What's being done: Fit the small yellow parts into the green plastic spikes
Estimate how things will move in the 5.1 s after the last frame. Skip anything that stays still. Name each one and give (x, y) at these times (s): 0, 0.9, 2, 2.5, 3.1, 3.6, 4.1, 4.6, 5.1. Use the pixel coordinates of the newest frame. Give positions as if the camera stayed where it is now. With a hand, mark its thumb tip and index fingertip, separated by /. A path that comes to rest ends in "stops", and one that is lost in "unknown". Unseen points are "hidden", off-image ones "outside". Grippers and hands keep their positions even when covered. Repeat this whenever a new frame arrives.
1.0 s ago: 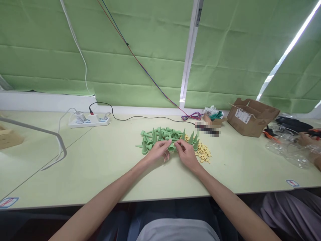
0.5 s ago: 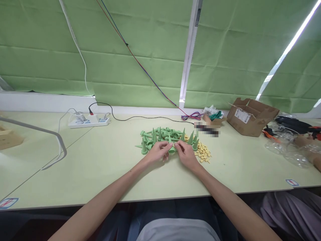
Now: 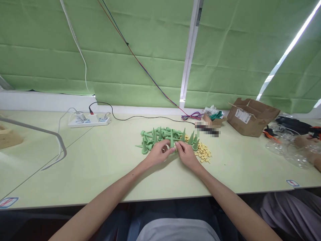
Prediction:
green plastic spike: (172, 143) (173, 143) (175, 150) (175, 148) (175, 145) (173, 149) stops
left hand: (176, 148)/(170, 151) (174, 147)/(174, 143) (175, 145)/(170, 154) (176, 148)/(170, 150) (175, 146)/(171, 148) (175, 143)/(174, 139) (174, 143)/(173, 139) stops

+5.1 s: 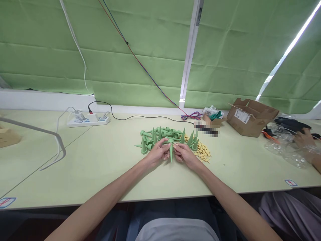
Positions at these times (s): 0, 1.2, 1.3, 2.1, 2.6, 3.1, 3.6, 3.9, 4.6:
right hand: (173, 144)/(178, 151) (174, 143)/(176, 153) (174, 143)/(175, 153) (174, 144)/(176, 154) (175, 142)/(178, 152) (174, 144)/(178, 153) (174, 146)/(175, 151) (176, 147)/(176, 150) (179, 149)/(178, 143)

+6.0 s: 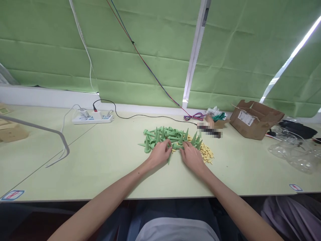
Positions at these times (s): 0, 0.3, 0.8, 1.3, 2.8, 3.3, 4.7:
left hand: (171, 147)/(172, 148) (171, 147)/(172, 148) (171, 148)/(172, 148) (171, 148)/(172, 148) (171, 148)/(172, 149) (171, 148)/(172, 149) (169, 154)/(171, 152)
right hand: (181, 148)/(183, 143) (181, 146)/(183, 143) (185, 145)/(184, 140) (185, 144)/(186, 137) (190, 144)/(186, 137) (191, 143)/(187, 139) (177, 149)/(177, 147)

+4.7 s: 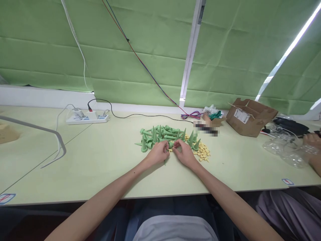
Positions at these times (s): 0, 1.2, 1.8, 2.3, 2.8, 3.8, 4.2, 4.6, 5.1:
left hand: (166, 153)/(168, 151) (173, 149)/(173, 152) (172, 147)/(171, 154) (170, 147)/(171, 152) (169, 147)/(168, 144) (168, 146)/(166, 146) (169, 143)/(167, 143) (170, 143)/(165, 142) (173, 146)/(166, 141)
right hand: (174, 148)/(174, 146) (173, 144)/(177, 143) (174, 144)/(175, 144) (174, 145)/(173, 146) (177, 142)/(177, 145) stops

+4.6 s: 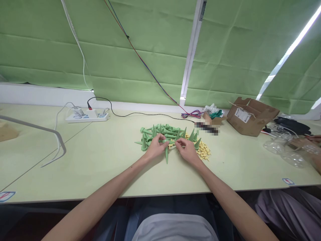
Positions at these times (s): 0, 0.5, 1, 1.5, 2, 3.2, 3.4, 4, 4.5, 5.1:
left hand: (170, 141)/(165, 140) (173, 145)/(166, 140) (172, 145)/(166, 140) (173, 146)/(169, 139) (174, 146)/(171, 141) (176, 147)/(174, 144) (176, 148)/(174, 144) (177, 148)/(175, 145) (177, 149)/(176, 145) (177, 147)/(173, 143)
right hand: (176, 142)/(175, 145) (177, 142)/(176, 146) (176, 142)/(176, 146) (174, 144)/(173, 147) (174, 145)/(173, 146) (173, 144)/(173, 148) (173, 144)/(174, 148) (174, 142)/(178, 151) (174, 142)/(178, 153) (173, 146)/(172, 147)

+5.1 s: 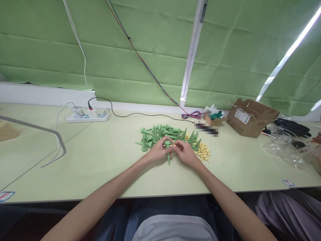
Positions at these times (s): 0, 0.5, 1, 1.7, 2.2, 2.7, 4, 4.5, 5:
right hand: (173, 146)/(172, 148) (173, 147)/(174, 148) (172, 145)/(175, 151) (174, 142)/(176, 153) (172, 145)/(174, 151) (173, 144)/(177, 155) (174, 143)/(177, 153) (173, 145)/(173, 148) (173, 144)/(175, 151)

